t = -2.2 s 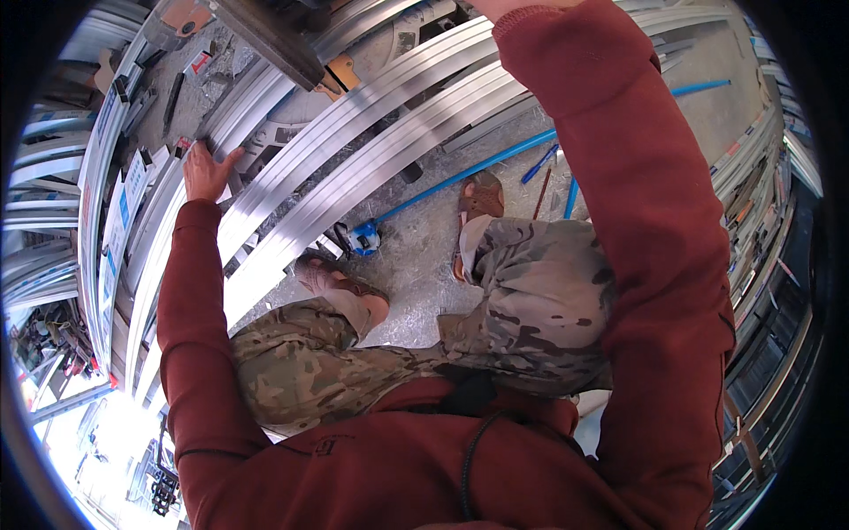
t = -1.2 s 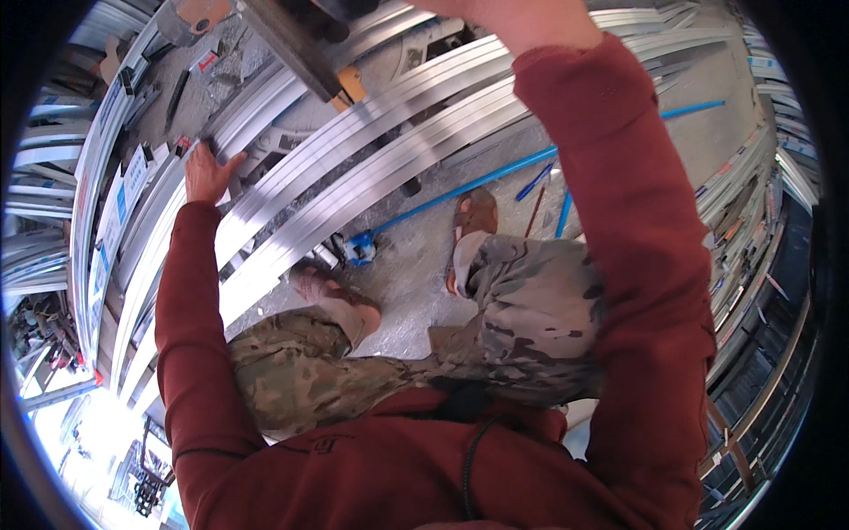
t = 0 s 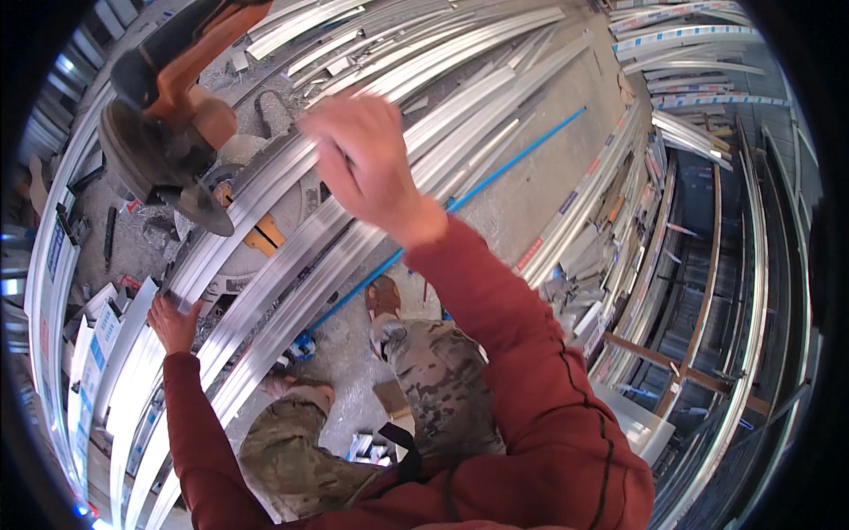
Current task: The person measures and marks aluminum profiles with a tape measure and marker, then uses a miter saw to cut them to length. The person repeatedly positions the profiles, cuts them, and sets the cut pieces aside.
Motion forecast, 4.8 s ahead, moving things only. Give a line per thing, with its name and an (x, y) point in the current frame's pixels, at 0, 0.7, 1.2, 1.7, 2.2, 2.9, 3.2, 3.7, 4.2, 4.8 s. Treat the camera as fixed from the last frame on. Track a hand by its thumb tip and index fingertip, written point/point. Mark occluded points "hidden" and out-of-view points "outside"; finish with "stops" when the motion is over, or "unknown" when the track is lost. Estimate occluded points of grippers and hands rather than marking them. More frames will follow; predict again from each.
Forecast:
long silver aluminum profile: (212, 252) (521, 27) stops
left hand: (196, 305)/(165, 296) (247, 431)/(190, 408) (354, 352)/(297, 361) (526, 190)/(493, 211) (617, 88)/(609, 91) (623, 53)/(620, 58) (631, 38)/(625, 40) (652, 97)/(648, 113) (674, 103)/(677, 122) (675, 102)/(680, 121)
right hand: (326, 148)/(319, 137) (485, 439)/(479, 441) (514, 438)/(502, 438) (645, 285)/(637, 290) (648, 251)/(647, 251) (676, 127)/(674, 133) (665, 84)/(661, 90) (613, 29)/(611, 31) (593, 24)/(590, 23) (598, 21)/(595, 20)

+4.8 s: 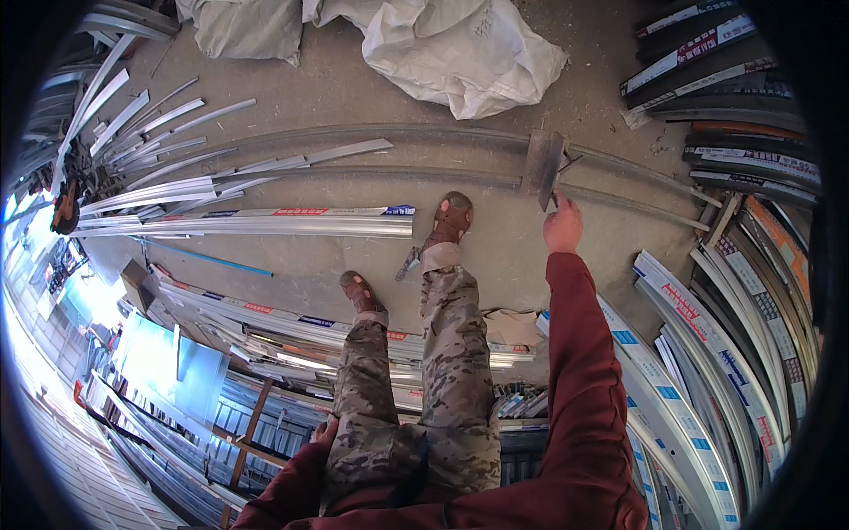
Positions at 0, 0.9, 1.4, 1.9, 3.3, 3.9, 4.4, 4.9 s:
long silver aluminum profile: (139, 197) (139, 197) (176, 172) (206, 160) (233, 149) (232, 148) (231, 148) (225, 150)
rusty metal length stop with clamp handle: (543, 166) (396, 148) (287, 156) (250, 164) (230, 163) (242, 156) stops
left hand: (334, 417)/(328, 423) (229, 296)/(232, 297) (176, 177)/(193, 174) (190, 167)/(203, 161) (197, 163)/(211, 159) (197, 162)/(212, 158) (197, 162)/(212, 158) (200, 160)/(220, 160)
right hand: (554, 207)/(558, 200) (421, 162)/(432, 152) (320, 160)/(335, 147) (282, 169)/(290, 158) (256, 182)/(268, 172) (272, 168)/(272, 175) (257, 170)/(268, 172) (259, 193)/(268, 173)

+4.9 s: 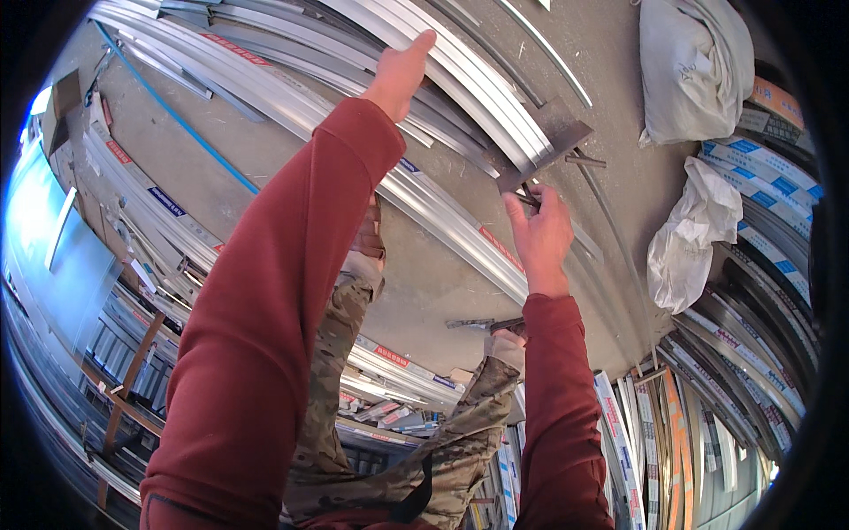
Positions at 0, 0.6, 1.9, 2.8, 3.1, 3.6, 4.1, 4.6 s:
long silver aluminum profile: (431, 46) outside stops
left hand: (431, 34)/(417, 52) (303, 185)/(315, 183) (162, 354)/(194, 341) (49, 213)/(54, 214) unknown
right hand: (505, 200)/(535, 192) (526, 208)/(564, 201) (128, 170)/(233, 150) unknown

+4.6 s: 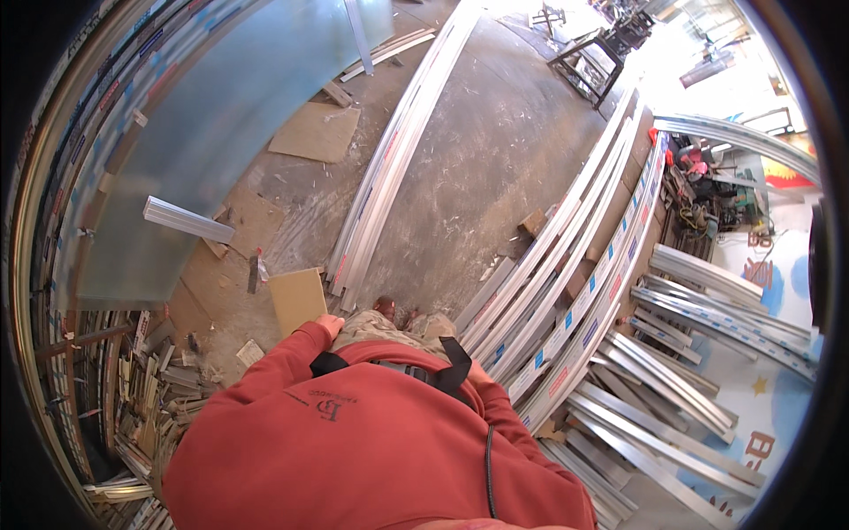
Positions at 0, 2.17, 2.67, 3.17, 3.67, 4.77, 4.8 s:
orange and grey miter saw: (442, 483) (442, 483) (442, 483) (442, 483) (438, 478) (425, 466) (425, 466)
long silver aluminum profile: (557, 298) (557, 298) (557, 298) (557, 298) (557, 298) (446, 409) (446, 408)
right hand: (452, 361)/(455, 367) (369, 377)/(357, 377) (350, 391)/(343, 382) (346, 463)/(338, 458) (455, 512)/(438, 514) (413, 477)/(406, 480) (413, 477)/(405, 479)

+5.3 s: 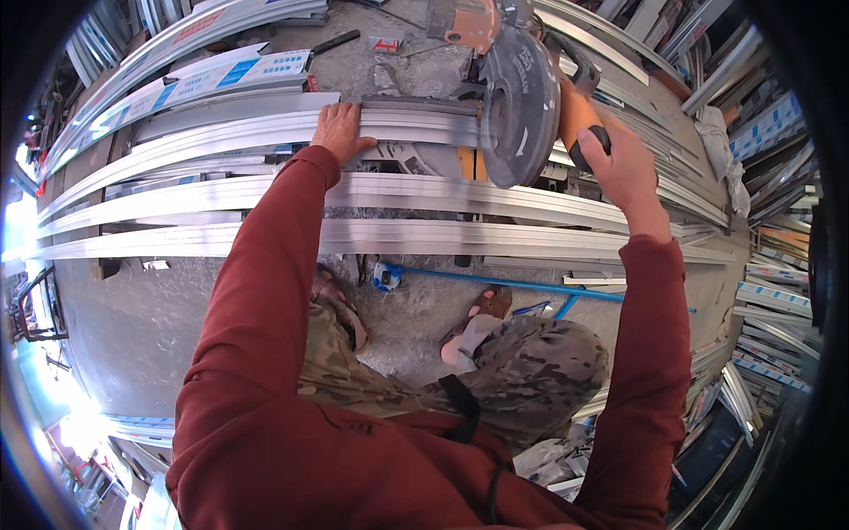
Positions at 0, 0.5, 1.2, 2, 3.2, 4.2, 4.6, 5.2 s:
right hand: (583, 129)/(595, 128) (591, 112)/(600, 113) (584, 126)/(600, 142) (576, 147)/(588, 145) (574, 148)/(588, 152) (567, 160)/(584, 170) (561, 172)/(578, 178) (557, 177)/(576, 183)

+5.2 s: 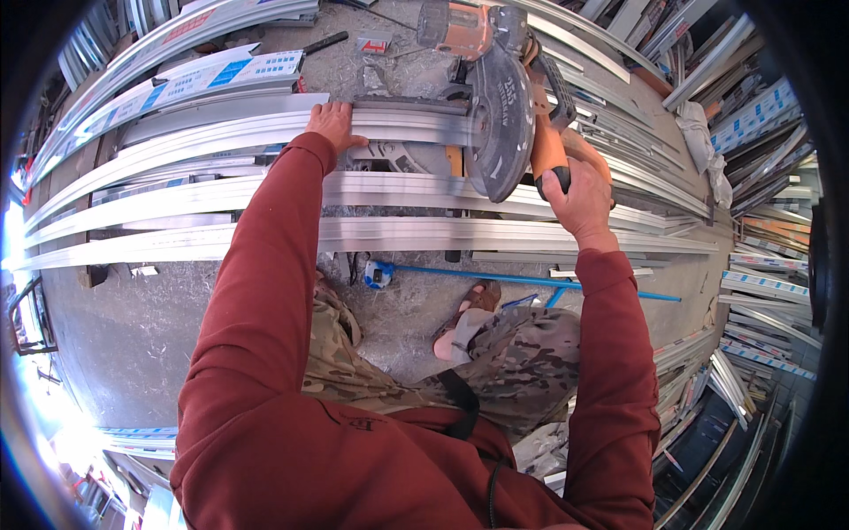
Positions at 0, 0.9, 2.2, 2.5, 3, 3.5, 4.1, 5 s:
orange and grey miter saw: (507, 119) (506, 117) (512, 58) stops
long silver aluminum profile: (405, 189) (405, 189) (405, 189) (405, 189) (405, 189) (409, 192) (420, 230) (416, 238)
long silver aluminum profile: (405, 235) (405, 235) (405, 235) (411, 234) (419, 256) (439, 265) stops
left hand: (363, 140)/(346, 112) (364, 136)/(345, 108) (323, 160)/(315, 136) (359, 253)/(368, 214) (361, 270)/(367, 238) (324, 211)/(318, 173) (345, 222)/(324, 194) (267, 120)/(268, 124)
right hand: (544, 173)/(562, 179) (543, 174)/(561, 180) (542, 243)/(554, 223) (516, 252)/(528, 217) (516, 271)/(526, 241) (531, 221)/(541, 186) (536, 234)/(547, 218) (554, 202)/(557, 203)

